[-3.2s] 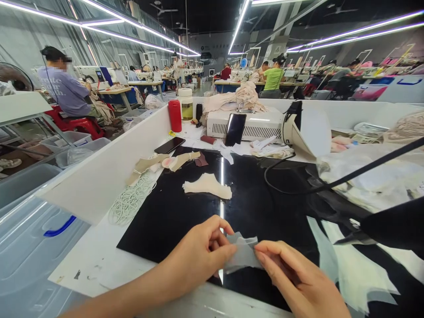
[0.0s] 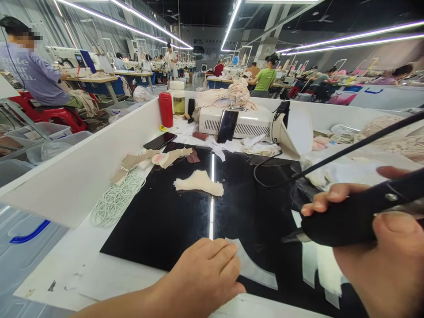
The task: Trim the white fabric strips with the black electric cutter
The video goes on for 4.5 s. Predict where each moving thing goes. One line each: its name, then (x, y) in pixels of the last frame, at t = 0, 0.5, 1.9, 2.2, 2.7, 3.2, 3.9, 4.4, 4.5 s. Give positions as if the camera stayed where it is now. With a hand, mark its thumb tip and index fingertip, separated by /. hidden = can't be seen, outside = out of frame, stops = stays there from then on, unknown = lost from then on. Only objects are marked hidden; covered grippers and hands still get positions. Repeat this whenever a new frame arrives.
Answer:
translucent white fabric piece: (245, 263) (245, 264) (244, 264) (244, 264) (242, 260) (251, 268) (266, 280) stops
black electric cutter: (368, 215) (335, 195) (325, 193) (321, 194) outside hidden hidden outside outside
left hand: (250, 283)/(235, 262) (251, 281)/(235, 264) (247, 285)/(233, 265) (249, 284)/(234, 264) (240, 275)/(236, 266) (251, 278)/(245, 266) (273, 282)/(261, 277) (268, 281)/(257, 283) (267, 283)/(258, 285)
right hand: (351, 205)/(364, 176) (293, 209)/(298, 183) (278, 204)/(285, 181) (275, 203)/(280, 183) (346, 235)/(346, 208) (404, 263)/(384, 225) (402, 274)/(383, 227) (373, 268)/(370, 228) (373, 269)/(369, 229)

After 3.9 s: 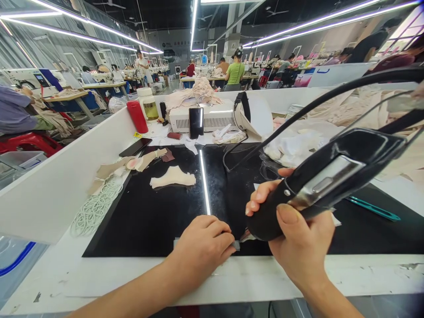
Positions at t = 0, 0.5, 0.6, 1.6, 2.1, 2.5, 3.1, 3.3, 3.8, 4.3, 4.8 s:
translucent white fabric piece: (235, 245) (235, 247) (236, 247) (235, 246) (204, 234) (197, 239) (194, 245) (191, 245) (186, 247) (185, 250) (202, 237)
black electric cutter: (318, 185) (313, 188) (313, 188) (329, 193) (253, 183) (226, 181) (209, 185) (204, 186) (201, 191) (194, 203) (224, 189)
left hand: (239, 244)/(232, 244) (235, 245)/(230, 250) (234, 246)/(230, 251) (230, 254)/(230, 247) (180, 251)/(181, 238) (184, 245)/(183, 245) (182, 249)/(179, 248) (180, 253)/(177, 249) (170, 248)/(172, 251) (170, 247)/(173, 250) (186, 245)/(195, 230)
right hand: (275, 201)/(281, 177) (267, 203)/(276, 179) (267, 205)/(275, 180) (283, 209)/(284, 183) (214, 207)/(227, 182) (191, 198)/(209, 179) (176, 205)/(195, 183) (170, 206)/(190, 183) (170, 206)/(186, 187) (165, 214)/(184, 194) (200, 192)/(221, 168)

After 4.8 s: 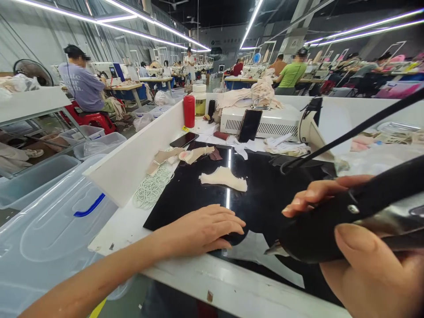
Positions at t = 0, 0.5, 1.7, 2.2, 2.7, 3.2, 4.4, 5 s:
translucent white fabric piece: (252, 248) (256, 241) (259, 242) (259, 241) (257, 245) (248, 243) stops
black electric cutter: (364, 216) (379, 199) (355, 192) (351, 192) (348, 197) (343, 206) (393, 204) (406, 210)
left hand: (232, 249)/(243, 238) (243, 252)/(261, 235) (245, 268)/(262, 233) (243, 269)/(262, 232) (246, 275)/(263, 232) (246, 274)/(267, 229) (259, 274)/(262, 235) (256, 274)/(261, 235)
right hand: (331, 211)/(336, 186) (328, 193)/(344, 182) (305, 188)/(321, 180) (302, 187)/(321, 179) (303, 194)/(316, 184) (296, 206)/(301, 192) (322, 199)/(336, 189) (328, 200)/(341, 192)

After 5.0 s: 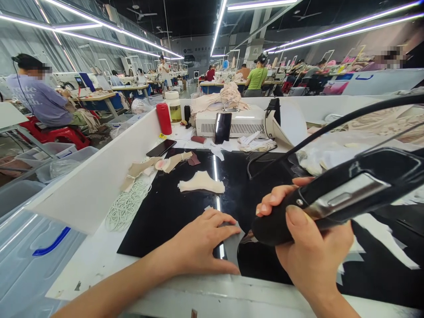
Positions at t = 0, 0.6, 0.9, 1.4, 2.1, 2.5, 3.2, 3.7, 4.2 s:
translucent white fabric piece: (232, 245) (232, 244) (232, 244) (233, 244) (232, 239) (235, 228) (237, 233) (242, 233) (242, 232)
black electric cutter: (335, 196) (334, 194) (327, 193) (325, 205) (324, 227) (337, 216) (328, 191) stops
left hand: (241, 276)/(242, 235) (239, 274)/(243, 236) (241, 277)/(244, 237) (239, 278)/(243, 237) (239, 276)/(245, 234) (225, 230)/(233, 227) (226, 231)/(236, 232) (234, 254)/(249, 241) (233, 257)/(244, 244)
right hand: (280, 196)/(292, 185) (281, 193)/(297, 184) (275, 193)/(290, 184) (276, 205)/(289, 194) (291, 230)/(295, 205) (294, 211)/(308, 195) (285, 189)/(305, 178) (282, 193)/(295, 182) (280, 195)/(296, 182)

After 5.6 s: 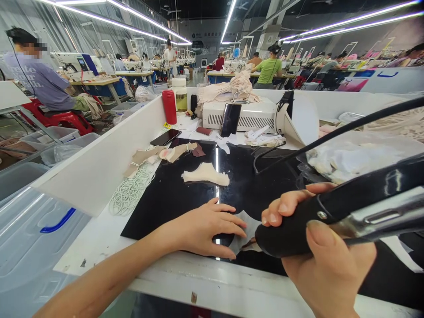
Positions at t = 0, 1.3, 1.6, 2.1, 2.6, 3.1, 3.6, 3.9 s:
translucent white fabric piece: (245, 229) (248, 233) (248, 232) (254, 233) (240, 231) (240, 223) (215, 186) (207, 176)
black electric cutter: (348, 215) (401, 201) (391, 200) outside (417, 166) (402, 160) stops
left hand: (235, 262)/(247, 246) (245, 270)/(255, 244) (243, 270)/(254, 245) (243, 269)/(255, 246) (232, 221)/(234, 216) (234, 216)/(229, 217) (218, 179)/(207, 178) (210, 169)/(203, 168)
right hand: (304, 212)/(311, 193) (337, 196)/(352, 184) (325, 195)/(343, 185) (340, 192)/(368, 187) (364, 189)/(348, 183) (260, 221)/(252, 204) (225, 178)/(223, 185) (215, 169)/(212, 174)

